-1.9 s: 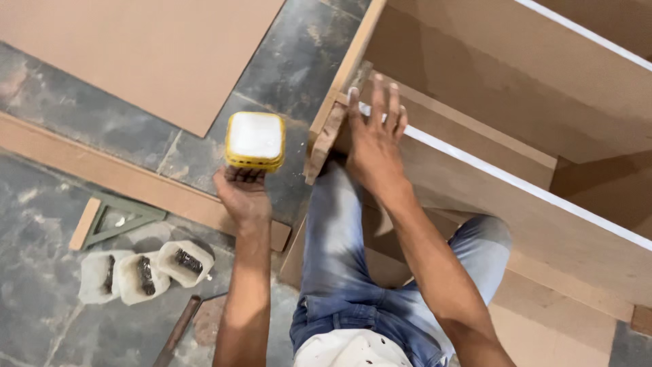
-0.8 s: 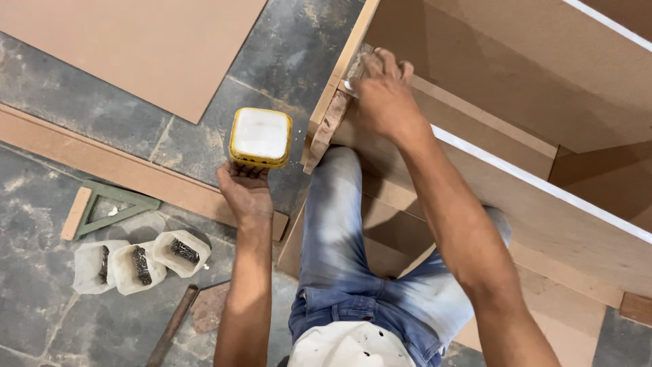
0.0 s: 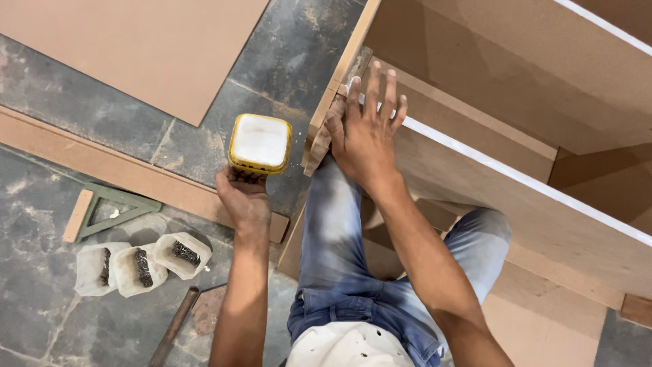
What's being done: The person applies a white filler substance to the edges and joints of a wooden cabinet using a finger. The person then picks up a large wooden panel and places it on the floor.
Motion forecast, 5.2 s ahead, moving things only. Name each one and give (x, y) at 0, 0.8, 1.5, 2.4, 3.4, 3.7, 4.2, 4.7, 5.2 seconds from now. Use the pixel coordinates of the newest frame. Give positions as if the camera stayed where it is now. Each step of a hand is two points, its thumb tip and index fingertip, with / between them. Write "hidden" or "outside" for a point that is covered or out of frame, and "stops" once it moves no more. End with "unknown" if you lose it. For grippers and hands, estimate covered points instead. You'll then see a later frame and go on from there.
yellow tub of white filler: (260, 144) (261, 139) (263, 139) (263, 135) (268, 93) (255, 93) (257, 107) (262, 115) (263, 118)
left hand: (224, 168)/(244, 153) (227, 165)/(243, 151) (224, 162)/(244, 148) (226, 159)/(246, 145) (241, 128)/(247, 122) (224, 127)/(239, 116) (225, 141)/(245, 125) (227, 143)/(247, 130) (226, 146)/(248, 133)
right hand: (328, 111)/(353, 77) (312, 113)/(333, 78) (327, 106)/(342, 70) (356, 110)/(384, 75) (324, 145)/(313, 104) (354, 138)/(342, 96) (352, 143)/(341, 99) (330, 136)/(315, 102) (334, 130)/(322, 88)

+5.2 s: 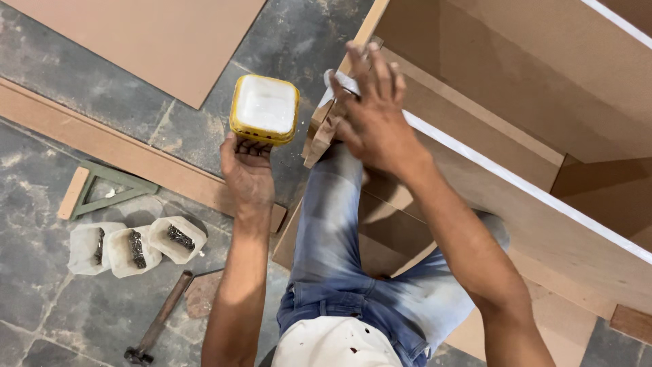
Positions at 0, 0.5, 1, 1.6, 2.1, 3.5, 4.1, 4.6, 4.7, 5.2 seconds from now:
yellow tub of white filler: (264, 108) (264, 110) (260, 109) (270, 97) (271, 86) (263, 100) (257, 99) (260, 88) (263, 89) (277, 93)
left hand: (224, 136)/(248, 123) (227, 138)/(251, 123) (223, 141)/(249, 127) (243, 128)/(246, 120) (246, 125)/(243, 122) (219, 126)/(245, 113) (212, 126)/(236, 125) (214, 118)/(244, 114) (216, 118)/(244, 117) (231, 118)/(262, 104)
right hand: (337, 125)/(327, 80) (337, 149)/(327, 109) (328, 143)/(314, 107) (324, 150)/(322, 96) (286, 156)/(289, 99) (352, 146)/(336, 98) (363, 134)/(350, 93) (358, 134)/(347, 93) (361, 130)/(352, 86) (345, 156)/(333, 111)

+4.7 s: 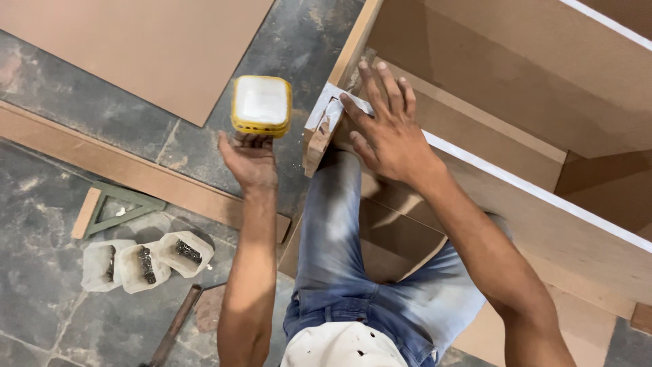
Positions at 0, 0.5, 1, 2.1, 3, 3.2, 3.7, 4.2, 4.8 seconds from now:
yellow tub of white filler: (261, 105) (274, 108) (269, 108) (264, 109) (263, 86) (275, 88) (473, 105) outside hidden
left hand: (218, 134)/(244, 132) (231, 134)/(260, 119) (227, 137)/(257, 124) (223, 138)/(251, 127) (207, 126)/(237, 121) (214, 123)/(241, 115) (404, 110)/(426, 103) unknown
right hand: (355, 138)/(343, 97) (340, 165)/(325, 122) (339, 161)/(324, 117) (345, 151)/(338, 108) (336, 111)/(328, 74) (371, 121)/(372, 74) (569, 139)/(600, 94) unknown

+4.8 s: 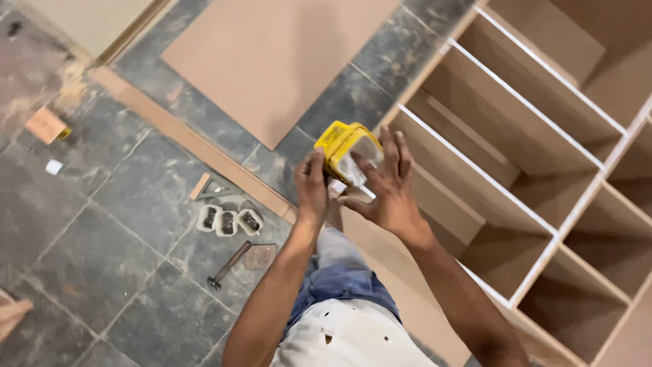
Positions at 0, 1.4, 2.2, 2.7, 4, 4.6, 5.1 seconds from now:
yellow tub of white filler: (348, 153) outside outside (424, 19) (341, 154) stops
left hand: (319, 151)/(331, 158) outside outside outside/(439, 10) (357, 147)/(352, 149) stops
right hand: (341, 203)/(354, 156) outside outside (368, 39)/(367, 71) (336, 165)/(345, 175) (333, 168)/(341, 178) (338, 164)/(342, 179)

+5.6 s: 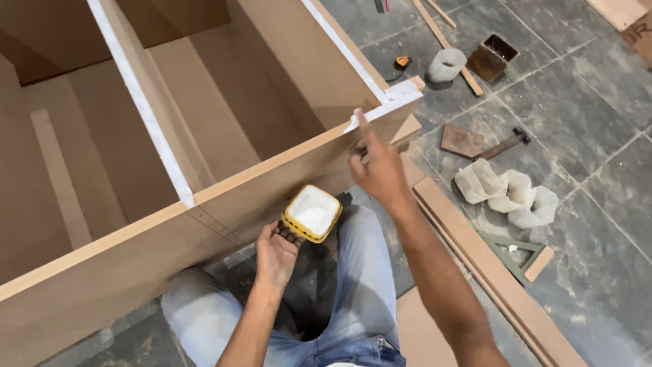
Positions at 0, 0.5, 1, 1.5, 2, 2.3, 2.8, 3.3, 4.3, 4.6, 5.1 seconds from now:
yellow tub of white filler: (312, 213) (307, 213) (304, 214) (301, 222) (300, 222) (294, 226) (267, 252) (192, 294) (218, 268) (217, 268) (224, 270)
left hand: (273, 221)/(285, 218) (264, 223)/(280, 221) (262, 223)/(280, 221) (263, 227)/(275, 226) (259, 231)/(274, 229) (254, 239)/(268, 237) (221, 261)/(237, 260) (157, 311)/(163, 316) (171, 285)/(187, 280) (171, 285)/(186, 281) (179, 280)/(193, 278)
right hand: (357, 152)/(361, 104) (335, 177)/(336, 141) (317, 180)/(329, 128) (291, 182)/(285, 133) (295, 191)/(292, 141) (289, 185)/(286, 130) (286, 201)/(282, 160) outside/(204, 291) (253, 228)/(270, 167) (266, 210)/(280, 164) (256, 204)/(244, 168)

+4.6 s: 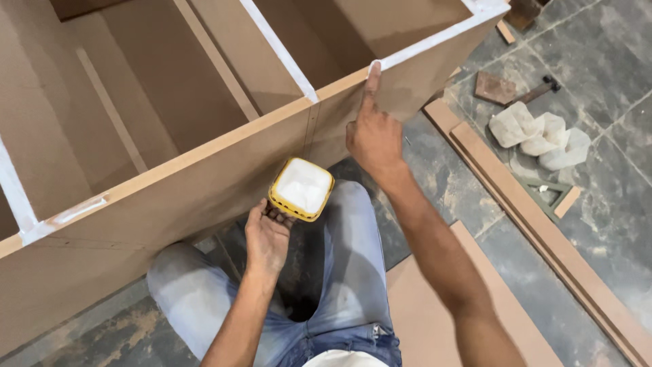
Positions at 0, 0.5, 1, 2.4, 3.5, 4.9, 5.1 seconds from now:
yellow tub of white filler: (302, 189) (307, 191) (310, 190) (432, 294) (300, 202) (267, 215) (270, 215)
left hand: (261, 204)/(274, 201) (266, 200)/(279, 198) (270, 198)/(281, 198) (400, 254)/(413, 264) (261, 212)/(273, 208) (226, 231)/(237, 224) (229, 230)/(240, 223)
right hand: (357, 127)/(387, 70) (357, 115)/(349, 77) (363, 122)/(361, 72) unknown

